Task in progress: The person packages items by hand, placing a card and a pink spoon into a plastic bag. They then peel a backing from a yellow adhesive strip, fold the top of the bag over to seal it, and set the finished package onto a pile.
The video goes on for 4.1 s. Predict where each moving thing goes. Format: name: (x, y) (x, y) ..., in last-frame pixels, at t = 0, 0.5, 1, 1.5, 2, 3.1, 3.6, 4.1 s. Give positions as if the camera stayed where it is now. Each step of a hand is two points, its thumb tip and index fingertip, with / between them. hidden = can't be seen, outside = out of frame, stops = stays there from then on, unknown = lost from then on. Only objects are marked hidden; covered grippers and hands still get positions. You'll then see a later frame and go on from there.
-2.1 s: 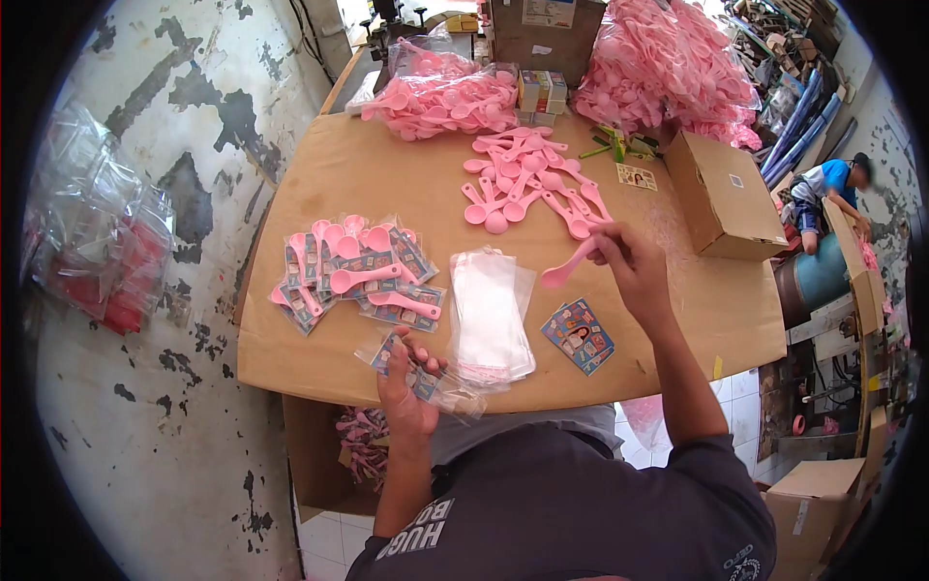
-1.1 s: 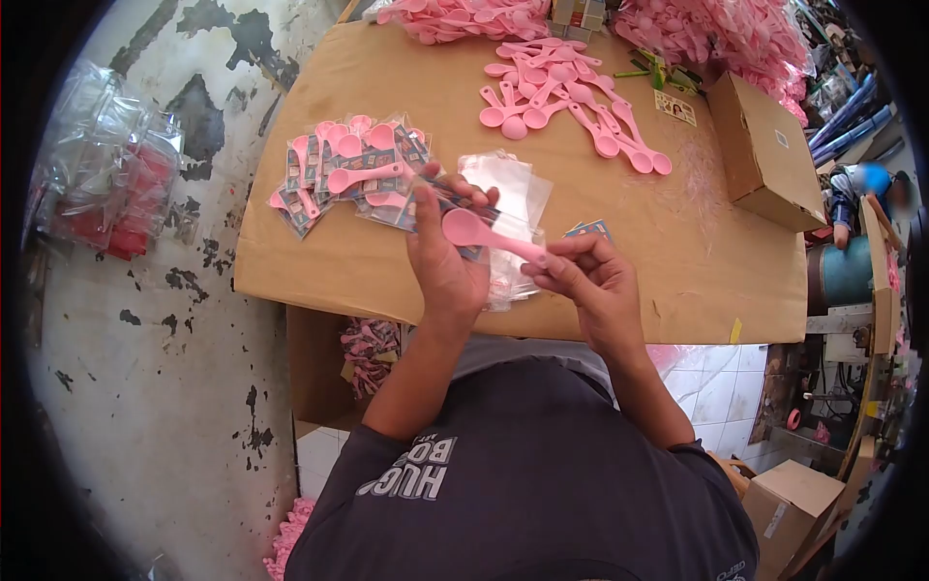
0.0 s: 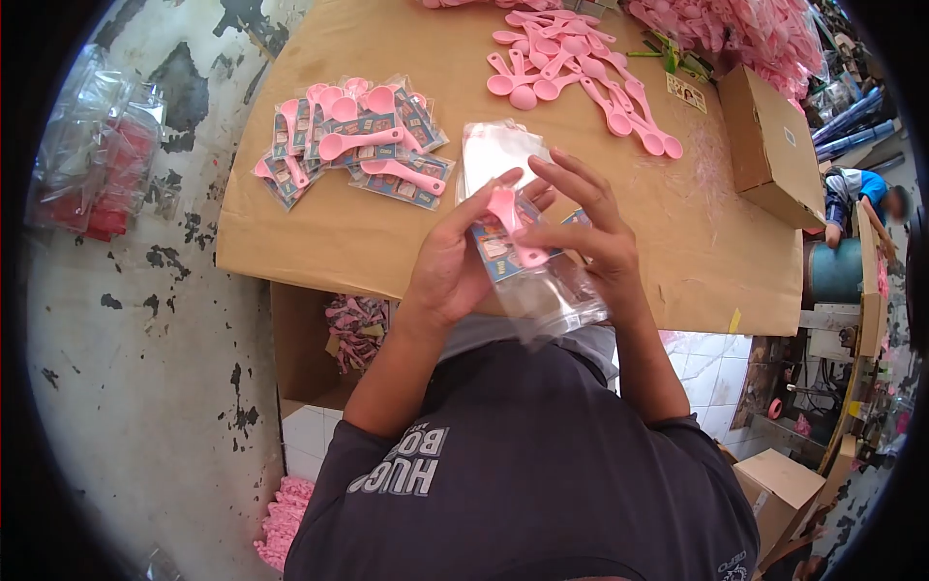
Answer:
pink plastic spoon: (515, 225) hidden hidden hidden hidden (444, 217) (369, 217) (356, 215)
clear plastic bag with card: (523, 261) (516, 251) (528, 257) (521, 270) (512, 256) (444, 222) (371, 225) (359, 225)
left hand: (481, 179)/(522, 166) (529, 221)/(534, 190) (538, 253)/(528, 197) (527, 237)/(525, 214) (498, 228)/(503, 209) (440, 231)/(432, 200) (379, 224)/(379, 185) (472, 174)/(455, 151)
right hand: (542, 253)/(521, 233) (553, 229)/(569, 196) (558, 206)/(557, 185) (685, 190)/(685, 183) (543, 225)/(537, 222) (551, 241)/(553, 230) (663, 188)/(664, 166) (610, 231)/(639, 213)

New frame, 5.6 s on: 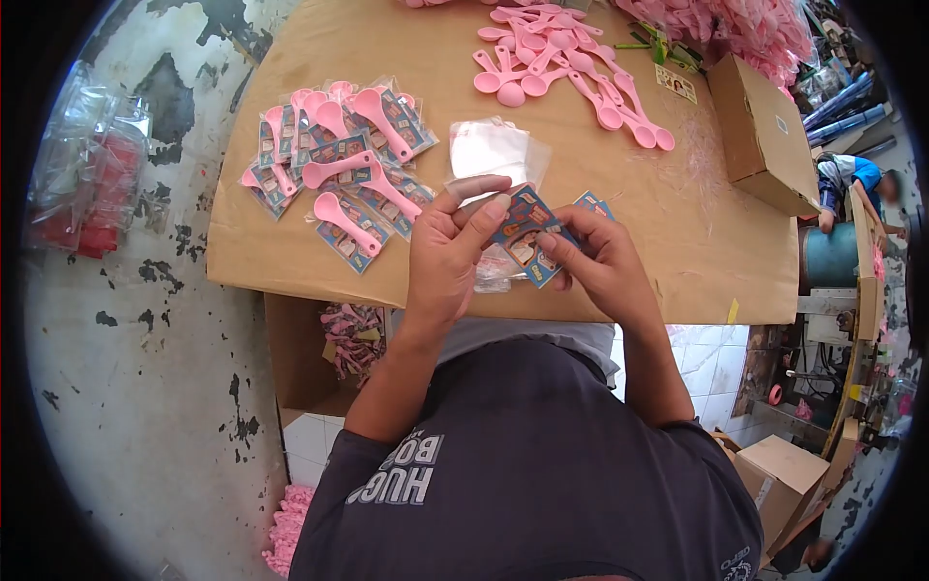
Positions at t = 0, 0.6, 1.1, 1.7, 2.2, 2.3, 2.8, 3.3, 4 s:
blue picture card: (528, 234) (498, 186) (500, 191) (468, 243) (481, 245) (473, 242) (467, 222) (387, 215) (374, 225)
clear plastic bag: (482, 218) (489, 192) (491, 176) (461, 234) (474, 237) (483, 244) (488, 232) (402, 223) (389, 231)
left hand: (496, 199)/(504, 175) (496, 192)/(497, 168) (525, 211)/(523, 181) (417, 206)/(400, 152) (436, 215)/(427, 156) (451, 216)/(446, 157) (491, 205)/(493, 153) (379, 186)/(400, 157) (367, 206)/(384, 172)
right hand: (543, 234)/(537, 233) (536, 202)/(538, 201) (537, 198)/(540, 198) (500, 248)/(487, 225) (513, 242)/(506, 239) (514, 241)/(520, 244) (505, 238)/(528, 232) (510, 267)/(499, 258) (594, 78)/(601, 67)

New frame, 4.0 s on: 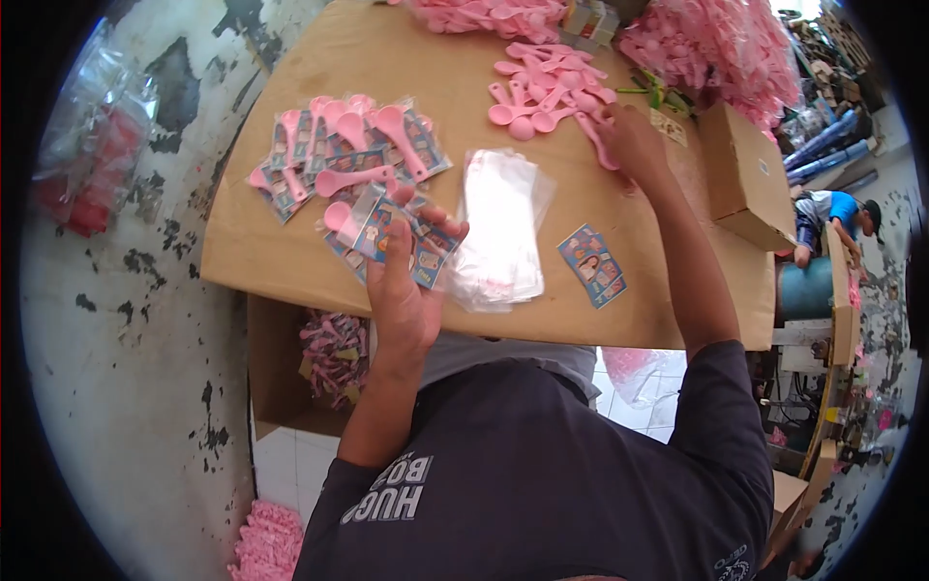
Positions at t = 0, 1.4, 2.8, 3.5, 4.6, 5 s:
blue picture card: (398, 237) (493, 293) (496, 305) (507, 350) (499, 351) (491, 338)
clear plastic bag: (411, 244) (504, 304) (503, 327) (507, 341) (499, 345) (492, 336)
pink plastic spoon: (602, 128) (502, 286) (501, 290) hidden hidden hidden
left hand: (394, 217)/(409, 187) (507, 281)/(532, 253) (500, 275)/(534, 256) (519, 314)/(522, 277) (511, 325)/(509, 297) (491, 312)/(493, 296)
right hand: (597, 120)/(605, 110) (531, 331)/(558, 291) (536, 317)/(515, 310) (530, 326)/(555, 264) (665, 255)/(671, 257) (522, 308)/(515, 301)

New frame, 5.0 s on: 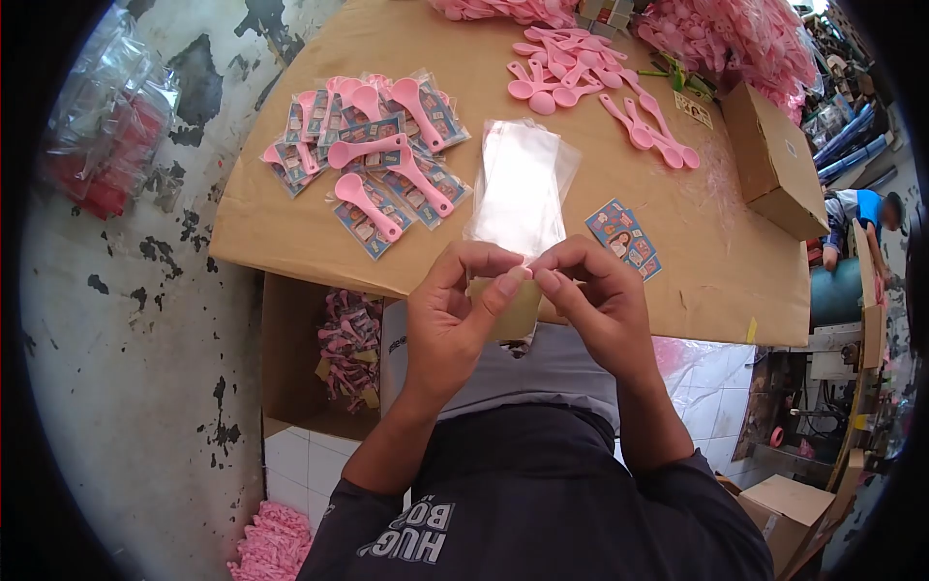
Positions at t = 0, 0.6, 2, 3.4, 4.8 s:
blue picture card: (509, 308) (543, 327) (370, 185) hidden hidden
clear plastic bag: (511, 305) (541, 321) (370, 185) hidden hidden
pink plastic spoon: hidden (543, 286) (365, 162) hidden hidden
blue picture card: (624, 240) (624, 240) (624, 240) (693, 218) (579, 249)
clear plastic bag: hidden (525, 196) (525, 196) (452, 138) (508, 232)
left hand: (509, 274)/(512, 258) (501, 300)/(508, 290) (416, 212)/(426, 167) (461, 166)/(460, 172) (515, 207)/(518, 183)
right hand: (546, 272)/(537, 266) (581, 282)/(565, 283) (687, 218)/(689, 202) (695, 220)/(681, 218) (587, 261)/(579, 251)

